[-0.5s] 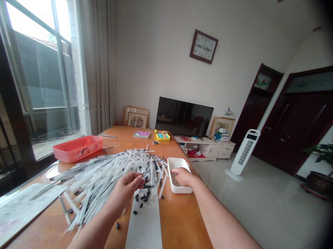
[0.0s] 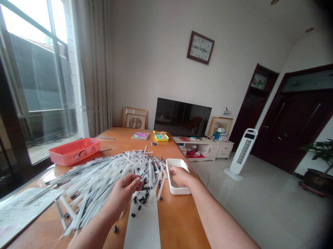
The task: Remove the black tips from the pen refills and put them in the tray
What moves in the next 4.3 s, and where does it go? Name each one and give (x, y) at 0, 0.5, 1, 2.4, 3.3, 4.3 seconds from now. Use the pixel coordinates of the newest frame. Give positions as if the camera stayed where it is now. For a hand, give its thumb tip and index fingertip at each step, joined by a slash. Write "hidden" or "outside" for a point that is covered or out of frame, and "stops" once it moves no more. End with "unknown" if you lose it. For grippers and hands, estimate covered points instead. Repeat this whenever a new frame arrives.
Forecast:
left hand: (143, 177)/(143, 181) (143, 177)/(143, 180) (144, 177)/(143, 181) (140, 175)/(139, 179) (145, 179)/(144, 186) (134, 173)/(134, 180)
right hand: (174, 180)/(171, 175) (177, 174)/(176, 173) (172, 189)/(177, 189) (156, 185)/(159, 188) (146, 191)/(148, 196) (165, 191)/(163, 193)

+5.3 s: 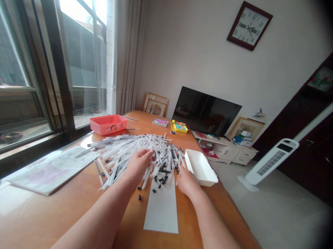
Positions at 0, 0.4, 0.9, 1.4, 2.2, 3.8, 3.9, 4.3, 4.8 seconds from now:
bunch of thin black pen refills: hidden hidden hidden hidden hidden hidden hidden (162, 151) (150, 153)
left hand: (156, 151)/(156, 155) (156, 151)/(156, 155) (156, 152)/(156, 156) (153, 150)/(154, 152) (151, 149)/(152, 153) (149, 147)/(150, 151) (149, 147)/(150, 151) (147, 147)/(148, 151) (143, 145)/(144, 148)
right hand: (180, 174)/(177, 171) (181, 172)/(178, 172) (177, 173)/(175, 174) (176, 168)/(173, 166) (173, 154)/(176, 152) unknown

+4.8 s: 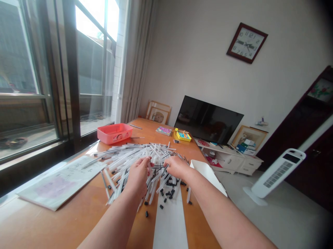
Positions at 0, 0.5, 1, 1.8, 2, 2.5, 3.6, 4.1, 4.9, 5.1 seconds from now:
translucent white pen barrel: hidden hidden hidden (173, 185) (179, 186) (180, 188) (174, 185) (174, 183) (178, 186) (180, 187)
thin black pen refill: (159, 167) (161, 170) (163, 170) (193, 177) (198, 174) (194, 176) hidden hidden hidden hidden
bunch of thin black pen refills: (158, 165) (156, 168) (158, 166) (159, 168) (162, 168) stops
left hand: (152, 157)/(152, 159) (153, 158)/(152, 160) (157, 160)/(157, 162) (177, 179)/(180, 180) (184, 184)/(187, 188) (185, 189)/(188, 191) (179, 179)/(181, 182) (178, 178)/(180, 181) (182, 184)/(184, 190) (183, 185)/(184, 191)
right hand: (171, 170)/(165, 168) (180, 177)/(179, 178) (169, 185)/(172, 188) (203, 171)/(204, 173) (210, 170)/(211, 171) (200, 172)/(201, 173) (194, 204)/(194, 202) (193, 201)/(194, 200) (195, 178)/(193, 176) (194, 179)/(191, 177)

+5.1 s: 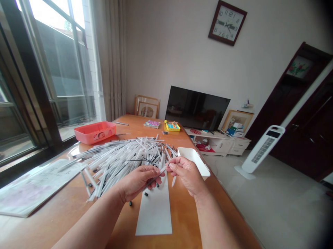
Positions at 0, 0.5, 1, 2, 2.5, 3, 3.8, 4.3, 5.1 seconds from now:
translucent white pen barrel: (158, 174) (158, 175) (159, 175) (160, 175) (162, 172) (165, 171) (166, 171) (166, 171) (165, 169)
right hand: (171, 164)/(169, 163) (169, 166)/(167, 165) (168, 167)/(168, 169) (169, 163)/(169, 173) (169, 162)/(172, 173) (171, 160)/(174, 170) (173, 159)/(174, 169) (174, 158)/(173, 168) (172, 158)/(171, 166)

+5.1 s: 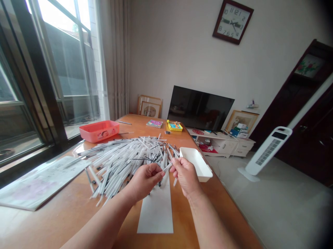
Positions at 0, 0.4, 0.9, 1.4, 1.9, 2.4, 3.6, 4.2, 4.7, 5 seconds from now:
translucent white pen barrel: (167, 168) (167, 168) (171, 167) (172, 166) (173, 166) (172, 163) (156, 166) (157, 167) (158, 165) (170, 162)
left hand: (166, 173)/(162, 179) (161, 164)/(159, 168) (143, 161)/(143, 162) (157, 175)/(159, 176) (156, 176)/(157, 176) (157, 162)/(158, 156) (150, 155)/(148, 154) (152, 157)/(150, 156) (149, 154)/(146, 153) (150, 154)/(146, 149)
right hand: (174, 158)/(173, 166) (175, 157)/(172, 163) (183, 154)/(181, 163) (183, 154)/(181, 162) (184, 153)/(182, 162) (185, 154)/(183, 161) (158, 172)/(157, 169) (159, 172)/(158, 170) (165, 166)/(162, 168) (176, 162)/(174, 167)

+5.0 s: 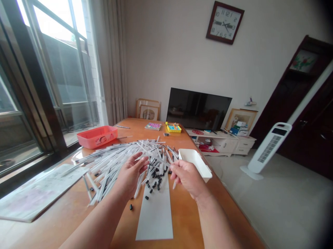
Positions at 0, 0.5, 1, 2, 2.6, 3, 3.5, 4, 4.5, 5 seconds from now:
translucent white pen barrel: (168, 165) (191, 160) hidden hidden hidden hidden hidden hidden hidden hidden
bunch of thin black pen refills: (138, 163) (143, 162) (142, 162) (139, 164) (140, 164) (136, 164) (132, 163) (130, 161) (136, 163) (139, 164)
translucent white pen barrel: hidden hidden hidden hidden hidden (145, 173) (134, 170) (133, 165) (142, 166) (150, 176)
left hand: (147, 158)/(144, 153) (144, 157)/(142, 157) (143, 158)/(141, 159) (145, 174)/(145, 177) (145, 178)/(144, 181) (143, 177)/(142, 179) (144, 167)/(141, 168) (139, 158)/(136, 161) (149, 164)/(152, 162) (157, 172)/(160, 177)
right hand: (173, 165)/(172, 170) (195, 163)/(194, 163) (191, 164)/(192, 168) (172, 174)/(171, 176) (171, 174)/(170, 177) (170, 176)/(168, 176) (169, 176)/(170, 177) (170, 172)/(170, 174) (171, 164)/(168, 161) (184, 155)/(177, 156)

